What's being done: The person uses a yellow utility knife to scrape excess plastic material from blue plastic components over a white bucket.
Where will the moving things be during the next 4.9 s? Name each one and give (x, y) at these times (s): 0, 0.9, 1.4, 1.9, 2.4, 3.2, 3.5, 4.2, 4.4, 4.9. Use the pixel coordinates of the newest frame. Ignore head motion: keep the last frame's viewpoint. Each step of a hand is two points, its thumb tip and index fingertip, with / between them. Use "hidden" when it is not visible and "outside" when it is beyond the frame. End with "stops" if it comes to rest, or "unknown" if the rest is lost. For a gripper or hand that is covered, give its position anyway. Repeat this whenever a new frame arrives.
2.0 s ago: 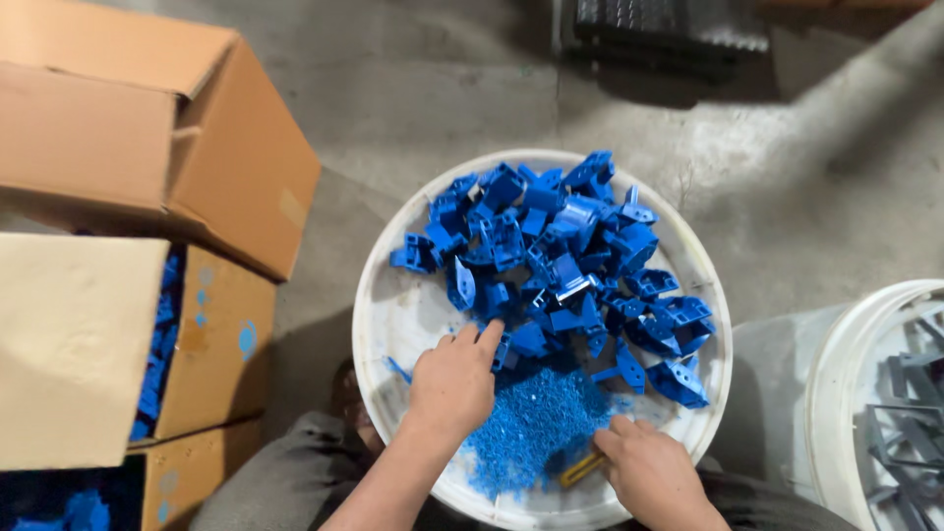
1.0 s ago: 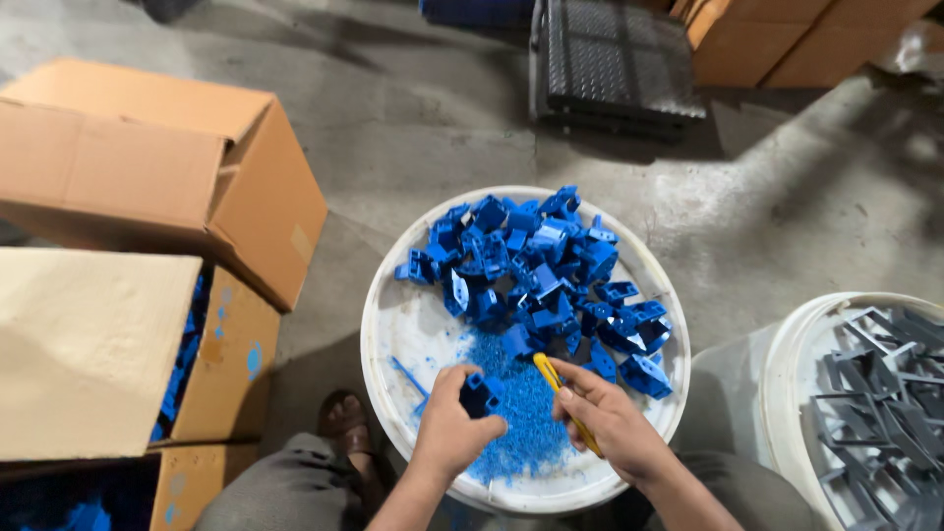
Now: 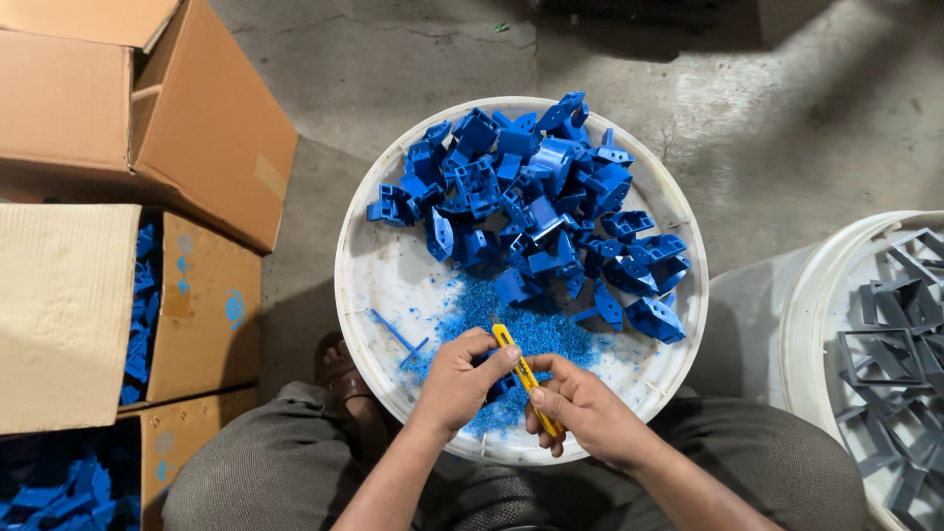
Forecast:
yellow utility knife: (525, 376) (545, 358) (537, 372) (535, 379) (535, 384) (537, 408) (542, 406) (543, 379) stops
blue plastic component: (499, 379) (501, 390) (501, 394) (505, 397) (510, 396) stops
left hand: (515, 354)/(510, 363) (496, 340)/(498, 331) (494, 335)/(498, 337) (505, 340)/(504, 345) (510, 342)/(503, 341) (508, 336)/(503, 339) (496, 331)/(496, 339) (492, 343)/(499, 364) stops
right hand: (535, 391)/(519, 372) (560, 372)/(540, 344) (533, 379)/(521, 371) (499, 443)/(532, 384) (501, 444)/(539, 393) (499, 432)/(553, 416) (508, 415)/(556, 414) (506, 408)/(547, 391) stops

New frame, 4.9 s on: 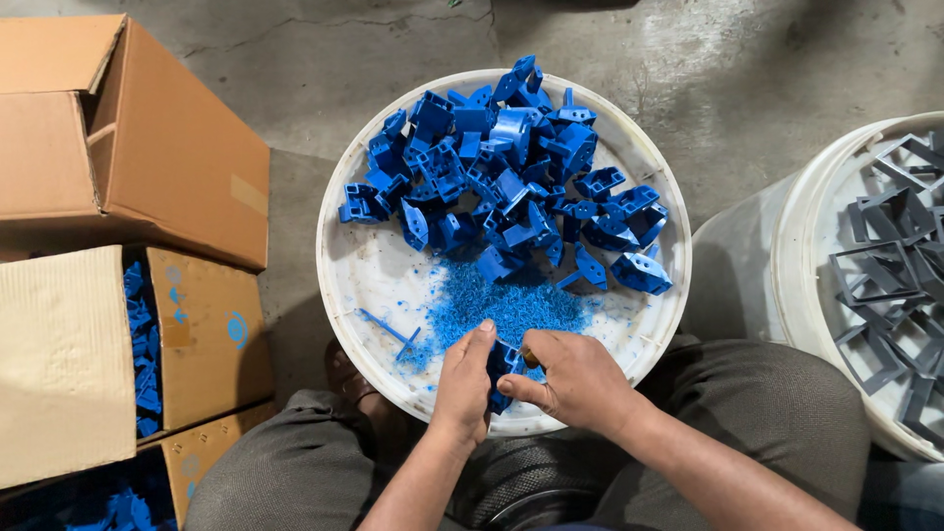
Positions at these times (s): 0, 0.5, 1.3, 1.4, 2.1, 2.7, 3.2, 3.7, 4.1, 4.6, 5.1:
blue plastic component: (503, 370) (497, 357) (508, 354) (507, 351) (504, 354) (503, 347) (495, 363) (501, 367) stops
left hand: (484, 323)/(494, 351) (466, 321)/(483, 351) (485, 327)/(490, 354) (479, 326)/(488, 358) (493, 349)/(485, 344) (494, 346)/(486, 343) (486, 324)/(498, 346) (495, 327)/(502, 351) stops
right hand: (498, 389)/(540, 367) (500, 378)/(535, 367) (499, 379)/(542, 378) (497, 379)/(540, 376) (495, 381)/(540, 372) (495, 378)/(546, 377) (497, 396)/(535, 355) (496, 415)/(537, 359) stops

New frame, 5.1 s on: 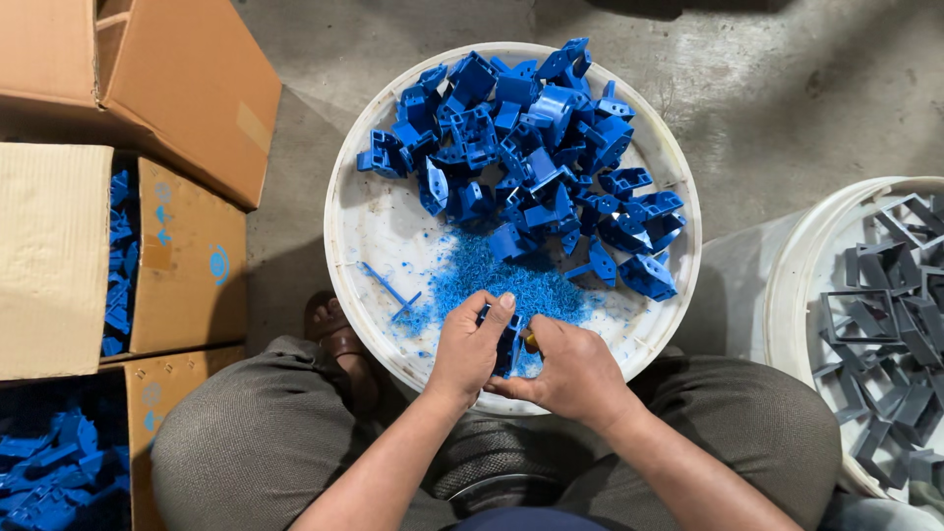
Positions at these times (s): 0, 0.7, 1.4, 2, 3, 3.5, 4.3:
blue plastic component: (507, 347) (507, 339) (506, 334) (503, 329) (503, 320) (501, 318) (499, 325)
left hand: (508, 297)/(505, 327) (510, 290)/(509, 318) (507, 289)/(507, 315) (499, 284)/(502, 312) (471, 294)/(481, 294) (470, 289)/(484, 294) (492, 286)/(492, 302)
right hand: (491, 391)/(536, 347) (493, 380)/(537, 341) (489, 376)/(535, 340) (490, 375)/(544, 362) (502, 350)/(537, 350) (501, 346)/(538, 362) (498, 361)/(539, 338)

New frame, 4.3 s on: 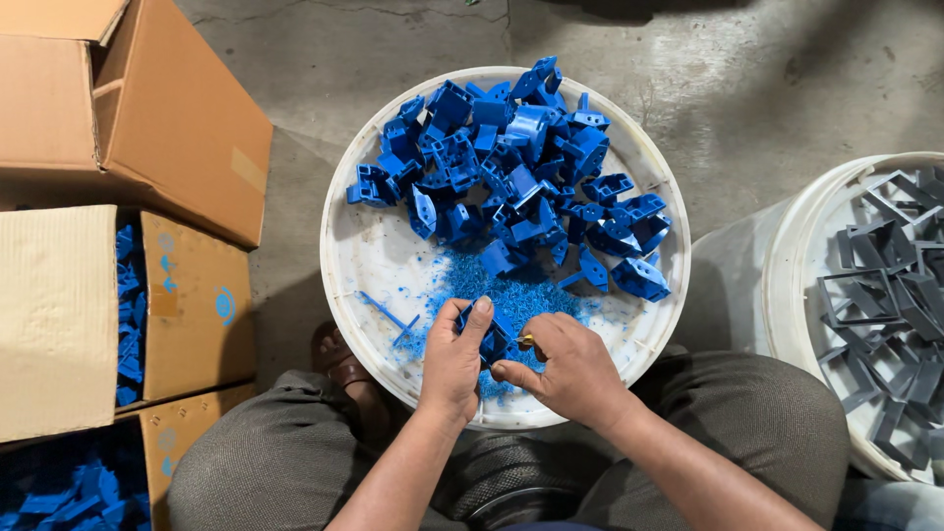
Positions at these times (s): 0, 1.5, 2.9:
left hand: (480, 302)/(483, 317) (481, 303)/(482, 321) (500, 308)/(492, 329)

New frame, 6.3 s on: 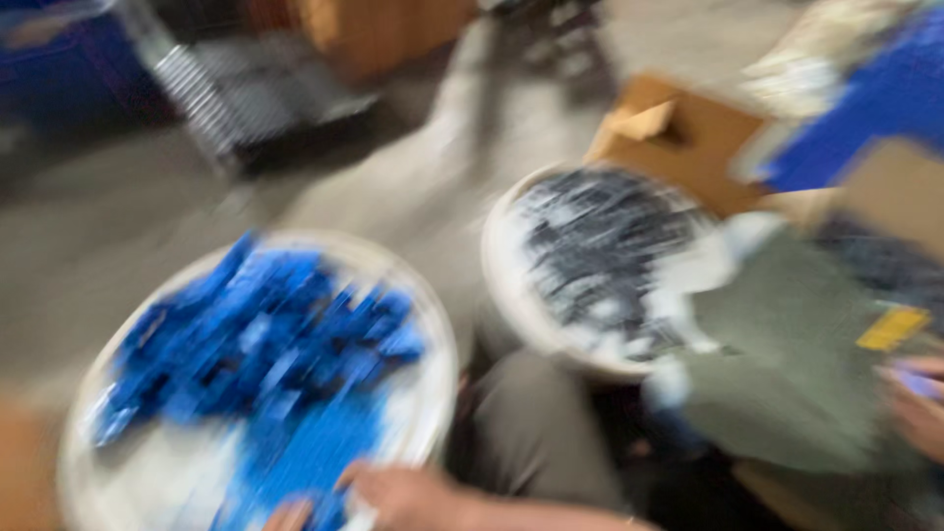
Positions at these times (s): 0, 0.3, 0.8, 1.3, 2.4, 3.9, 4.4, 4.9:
yellow utility knife: hidden hidden (357, 501) (357, 512) (363, 524) (363, 529) outside (372, 495)
right hand: (559, 384)/(549, 375) (368, 515)/(354, 495) outside/(363, 501) outside/(366, 507) outside/(374, 519) outside/(380, 528) outside (344, 527)/(372, 508)

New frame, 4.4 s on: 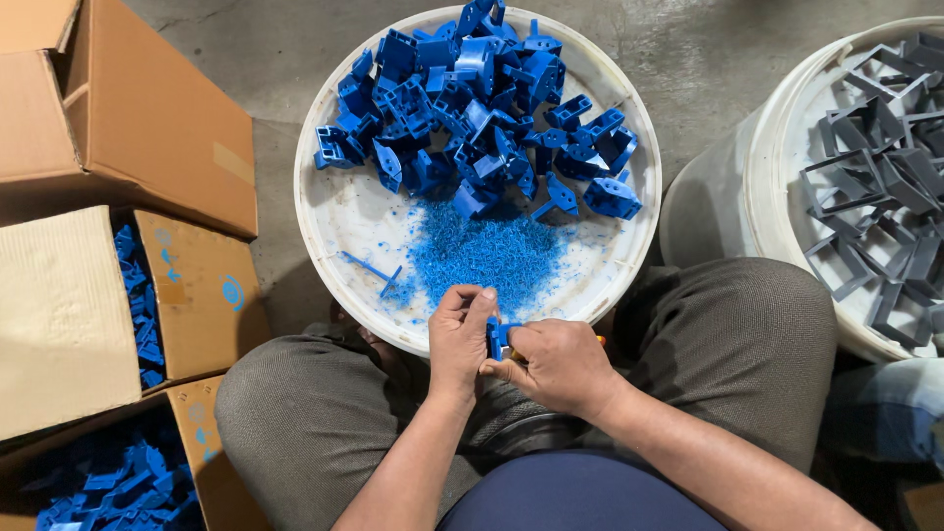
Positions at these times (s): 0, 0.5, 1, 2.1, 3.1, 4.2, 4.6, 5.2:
yellow utility knife: (515, 353) (530, 326) (529, 311) (523, 323) (530, 317) (514, 328) (507, 332) (511, 336)
blue plastic component: (499, 338) (496, 329) (499, 330) (500, 332) (499, 309) (487, 323) stops
left hand: (490, 292)/(490, 301) (474, 290)/(494, 301) (475, 290)/(491, 310) (485, 288)/(498, 313) (494, 317)/(489, 314) (472, 285)/(484, 303) stops
right hand: (484, 369)/(528, 360) (502, 341)/(524, 336) (495, 356)/(532, 319) (489, 367)/(529, 327) (499, 340)/(538, 327) (516, 320)/(513, 327) (503, 334)/(502, 329) (500, 338)/(504, 331)

